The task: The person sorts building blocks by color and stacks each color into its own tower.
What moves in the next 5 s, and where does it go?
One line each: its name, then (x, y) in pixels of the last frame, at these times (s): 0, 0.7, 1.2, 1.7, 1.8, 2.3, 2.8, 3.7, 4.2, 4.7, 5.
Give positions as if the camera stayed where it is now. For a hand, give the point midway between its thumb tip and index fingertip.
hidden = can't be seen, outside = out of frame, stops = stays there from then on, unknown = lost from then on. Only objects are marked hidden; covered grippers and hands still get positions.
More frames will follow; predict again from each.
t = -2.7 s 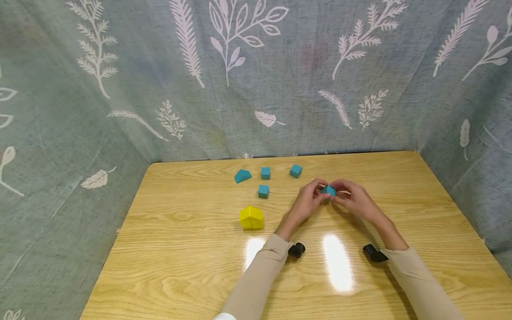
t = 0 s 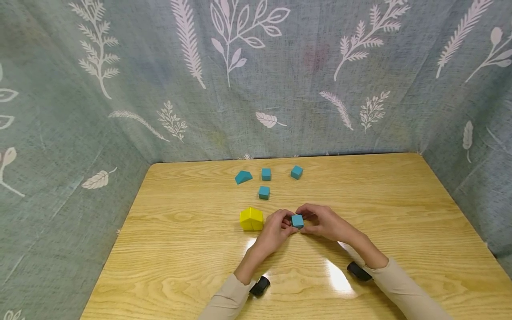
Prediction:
blue cube block: (264, 192) (264, 192) (264, 192) (264, 192) (264, 192) (266, 194) (273, 194) (295, 200) (306, 209) (308, 220) (309, 221)
right hand: (292, 224) (287, 197) (274, 191) (262, 190) (260, 190) (260, 193) (267, 196) (289, 201) (301, 211) (302, 222) (302, 224)

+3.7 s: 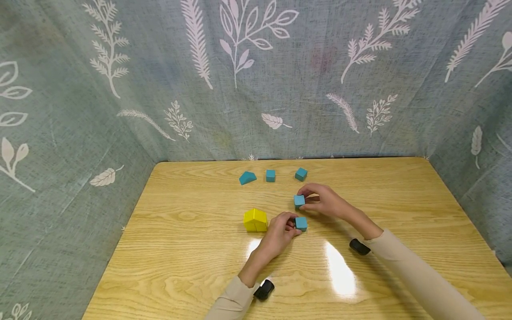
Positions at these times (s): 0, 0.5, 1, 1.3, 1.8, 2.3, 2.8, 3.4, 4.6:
blue cube block: (299, 202) (310, 211) (313, 222) stops
blue cube block: (301, 174) (301, 174) (301, 174) (301, 174) (301, 174) (301, 174) (301, 174) (301, 174) (308, 183)
right hand: (293, 203) (305, 213) (306, 224) (306, 226) (305, 224) (306, 204) (304, 185) (298, 175) (300, 185)

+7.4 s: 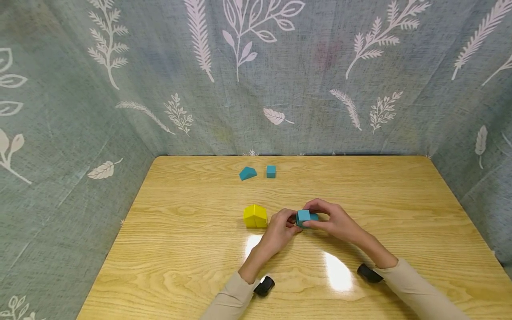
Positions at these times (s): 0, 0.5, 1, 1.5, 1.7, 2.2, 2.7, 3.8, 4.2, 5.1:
blue cube block: (271, 172) (271, 172) (271, 172) (271, 172) (271, 172) (271, 172) (271, 172) (278, 175) (285, 179) (301, 191)
right hand: (299, 219) (298, 219) (301, 201) (293, 186) (289, 181) (279, 173) (270, 172) (272, 178) (280, 182) (295, 194)

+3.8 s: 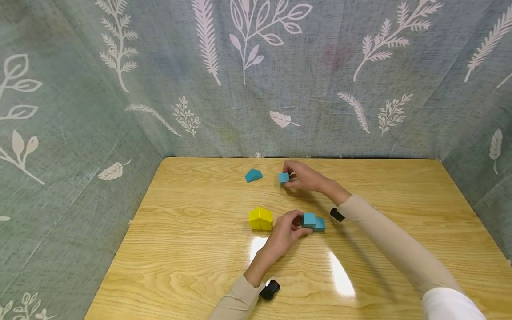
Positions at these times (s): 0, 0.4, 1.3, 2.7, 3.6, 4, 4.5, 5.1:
blue cube block: (284, 178) (291, 182) (307, 194) (321, 219) stops
right hand: (278, 181) (286, 184) (301, 197) (316, 224) (313, 196) (304, 185) (287, 176) (270, 167)

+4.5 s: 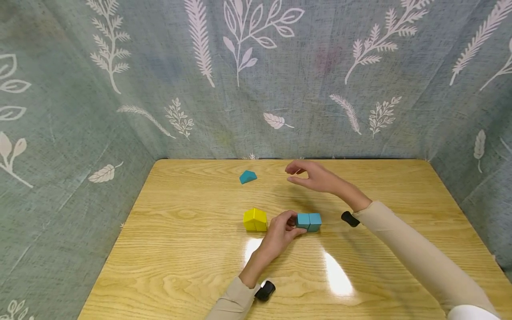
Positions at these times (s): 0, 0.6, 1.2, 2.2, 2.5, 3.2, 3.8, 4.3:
blue triangular block: (248, 177) (248, 177) (248, 177) (249, 177) (255, 177) (269, 173) (282, 180) (295, 189)
right hand: (281, 177) (264, 169) (247, 168) (242, 178) (248, 178) (263, 174) (278, 181) (292, 192)

